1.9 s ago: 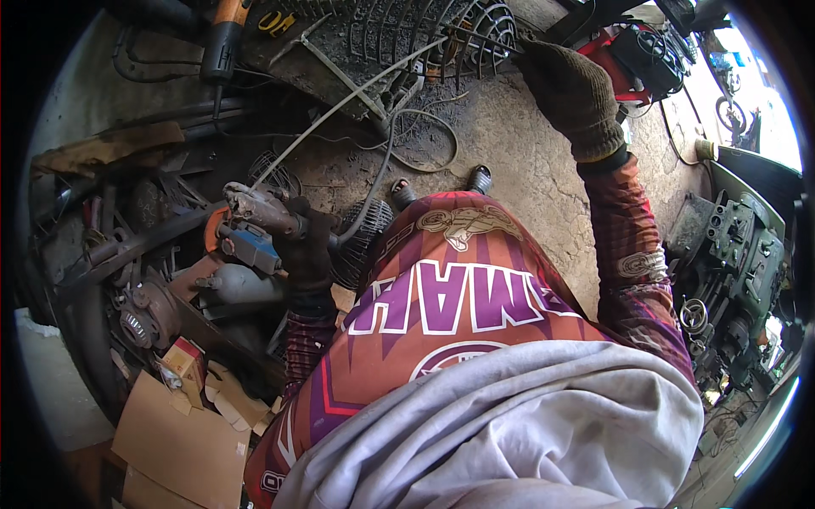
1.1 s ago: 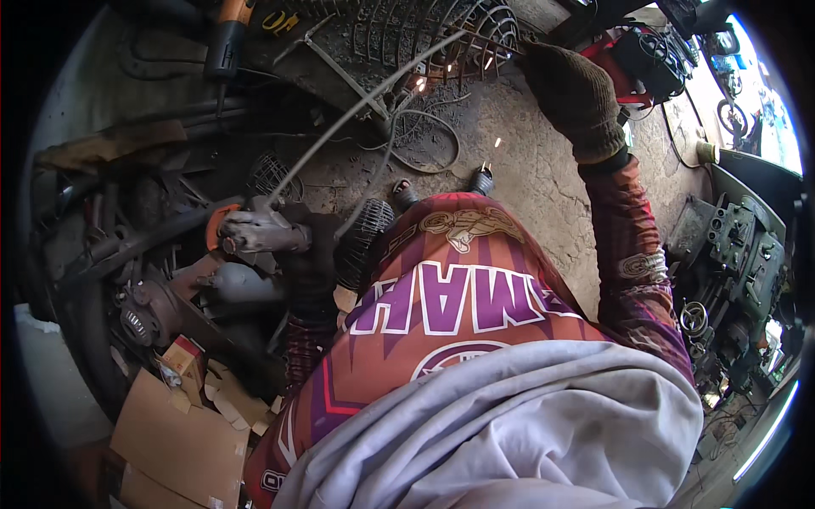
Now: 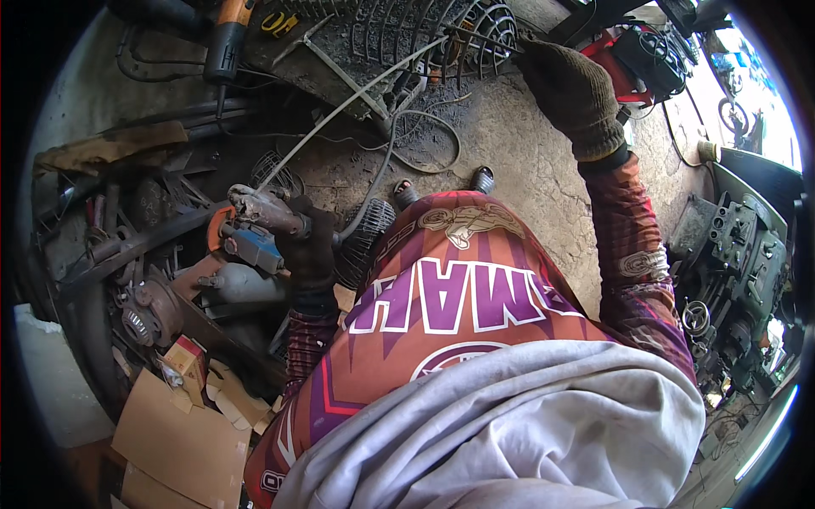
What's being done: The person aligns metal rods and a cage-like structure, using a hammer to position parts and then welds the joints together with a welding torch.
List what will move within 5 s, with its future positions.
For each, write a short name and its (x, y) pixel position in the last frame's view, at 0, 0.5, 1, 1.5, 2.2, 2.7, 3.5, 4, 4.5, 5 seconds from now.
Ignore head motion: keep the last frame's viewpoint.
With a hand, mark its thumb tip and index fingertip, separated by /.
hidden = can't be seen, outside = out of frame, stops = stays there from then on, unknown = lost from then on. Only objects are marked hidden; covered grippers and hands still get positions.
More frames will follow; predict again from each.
thin metal rod: (486, 38) (495, 43) hidden hidden (491, 39) (497, 41) (492, 40) (496, 38) (507, 43) (503, 42)
right hand: (524, 65)/(524, 42) (530, 64)/(537, 47) (545, 70)/(542, 60) (544, 70)/(535, 53) (532, 62)/(533, 49) (531, 63)/(542, 51) (528, 63)/(526, 43) (527, 63)/(531, 44) (532, 63)/(542, 46) (535, 64)/(533, 45)

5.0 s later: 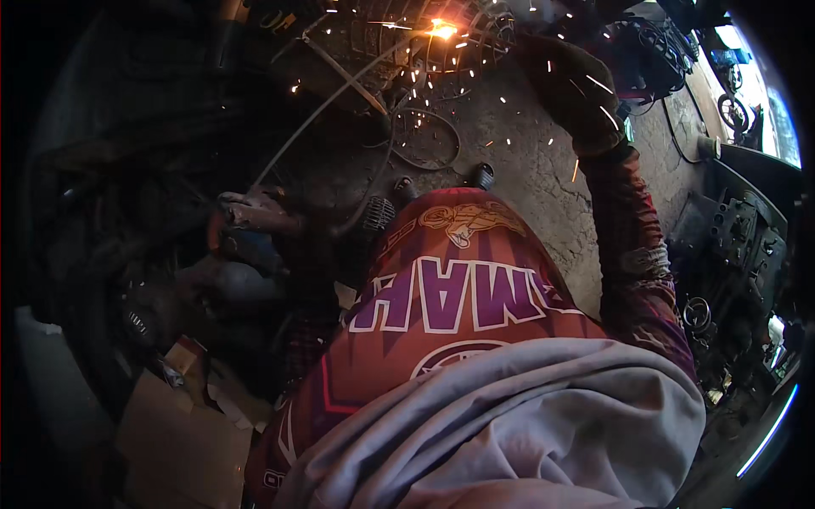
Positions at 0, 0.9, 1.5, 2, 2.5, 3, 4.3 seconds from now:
welding electrode holder with electrode: (269, 216) (276, 207) (268, 209) (261, 211) (265, 211) (269, 208) (249, 193)
thin metal rod: (493, 40) (485, 37) (477, 37) (470, 37) (468, 39) (483, 45) (329, 118)
left hand: (327, 211)/(315, 199) (326, 206)/(311, 196) (303, 193)/(276, 189) (315, 211)/(297, 200) (315, 211)/(299, 200) (316, 209)/(297, 197) (298, 189)/(279, 166)
right hand: (526, 61)/(523, 42) (517, 61)/(520, 40) (526, 64)/(528, 48) (504, 61)/(505, 42) (501, 63)/(504, 43) (511, 65)/(518, 49) (442, 130)/(434, 108)

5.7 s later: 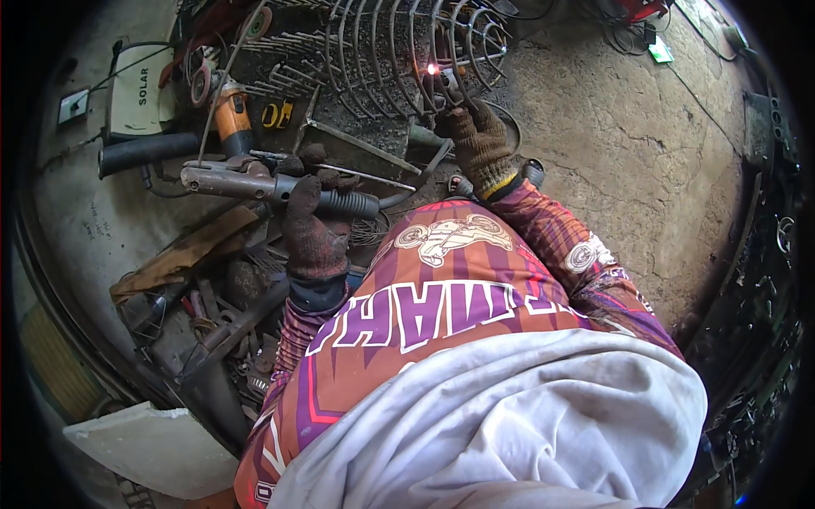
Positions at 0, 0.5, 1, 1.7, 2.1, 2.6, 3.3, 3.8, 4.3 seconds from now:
welding electrode holder with electrode: (265, 188) (267, 184) (320, 172) (420, 229) (408, 227) (382, 253) (416, 297) (492, 301) (429, 284)
thin metal rod: (334, 168) (336, 164) (392, 148) (547, 81) (548, 64) (551, 41) (595, 96) (615, 108) (572, 68)
left hand: (314, 187)/(300, 159) (320, 181)/(307, 155) (391, 170)/(372, 134) (472, 197)/(438, 187) (457, 196)/(425, 189) (426, 225)/(396, 223) (434, 257)/(412, 250) (509, 260)/(482, 262) (460, 243)/(429, 241)
right hand: (450, 110)/(445, 99) (453, 135)/(447, 143) (455, 179)/(444, 154) (607, 109)/(596, 92) (606, 91)/(597, 72) (605, 77)/(596, 58) (620, 108)/(617, 112) (627, 110)/(629, 116) (610, 79)/(605, 82)

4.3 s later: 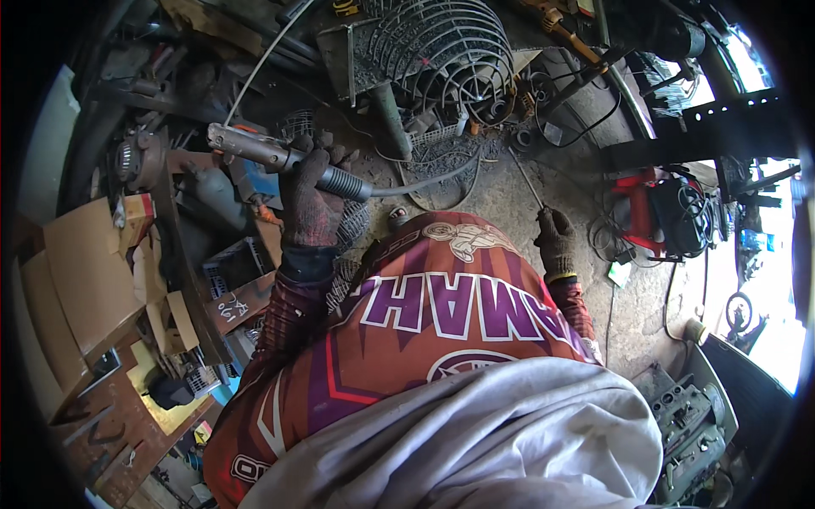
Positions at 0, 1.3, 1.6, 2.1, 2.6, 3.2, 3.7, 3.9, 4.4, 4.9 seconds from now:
welding electrode holder with electrode: (280, 157) (280, 150) (282, 154) (283, 175) (284, 178) (260, 190) (254, 170) (249, 159) (256, 148) (261, 141)
thin metal rod: (527, 179) (537, 130) (526, 127) (470, 83) (458, 79) (460, 84) (470, 78) (472, 82) stops
left hand: (321, 155)/(310, 137) (315, 152)/(305, 135) (319, 158)/(309, 140) (322, 176)/(310, 159) (322, 183)/(311, 161) (301, 198)/(291, 180) (292, 186)/(287, 170) (281, 175)/(279, 161) (285, 171)/(283, 155) (290, 161)/(290, 153)
right hand: (544, 211)/(540, 212) (561, 178)/(564, 164) (551, 178)/(555, 164) (507, 114)/(510, 107) (490, 117)/(495, 103) (487, 119)/(491, 104) (505, 107)/(511, 97) (500, 111)/(507, 100) stops

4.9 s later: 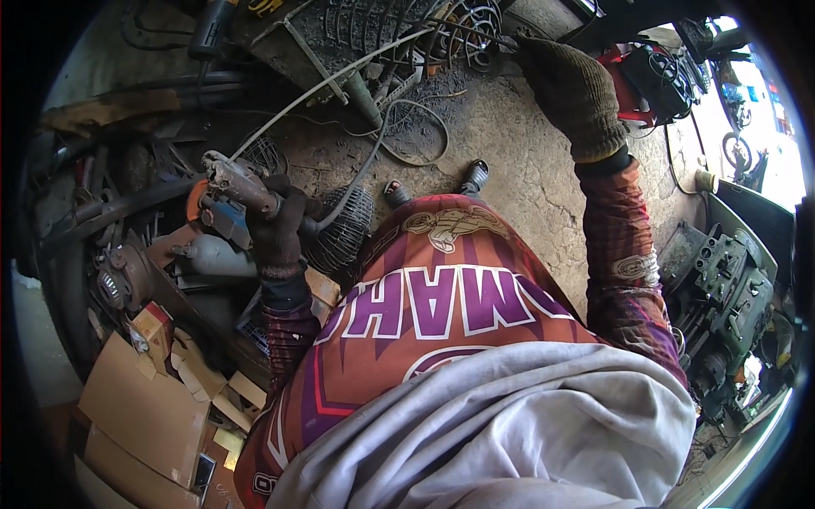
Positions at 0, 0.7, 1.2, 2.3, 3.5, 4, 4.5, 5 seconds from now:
left hand: (297, 195)/(291, 186) (300, 192)/(289, 180) (300, 191)/(277, 171) (293, 193)/(280, 180) (283, 194)/(266, 178) (284, 196)/(267, 180) (298, 190)/(283, 174) (304, 183)/(287, 171)
right hand: (522, 59)/(520, 42) (521, 60)/(519, 41) (525, 60)/(528, 41) (520, 59)/(516, 42) (536, 65)/(533, 48) (550, 54)/(527, 41) (520, 66)/(518, 46) (521, 62)/(525, 46)

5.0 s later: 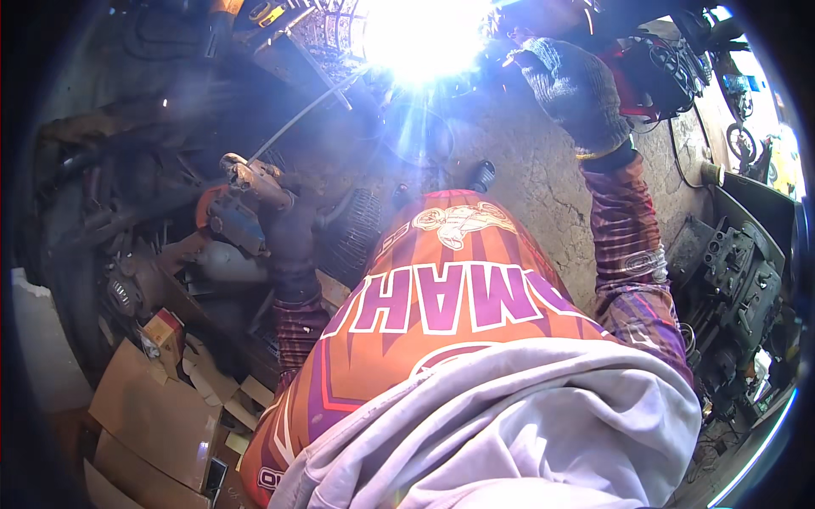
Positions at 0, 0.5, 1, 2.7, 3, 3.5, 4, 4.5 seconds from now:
welding electrode holder with electrode: (265, 186) (256, 198) (261, 194) (252, 202) (253, 204) (246, 208) (252, 169) (266, 163)
thin metal rod: (476, 39) (476, 39) (476, 39) hidden (489, 42) (540, 51) (520, 115) (522, 132)
left hand: (312, 186)/(295, 174) (307, 191)/(293, 182) (306, 195)/(297, 186) (301, 194)/(283, 184) (304, 198)/(294, 190) (300, 203)/(287, 196) (305, 175)/(289, 161) (326, 168)/(308, 155)
right hand: (521, 60)/(525, 44) (528, 65)/(524, 41) (519, 62)/(512, 45) (528, 60)/(521, 38) (520, 55)/(515, 39) (566, 92)/(568, 75) (545, 147)/(544, 139) (545, 158)/(543, 152)

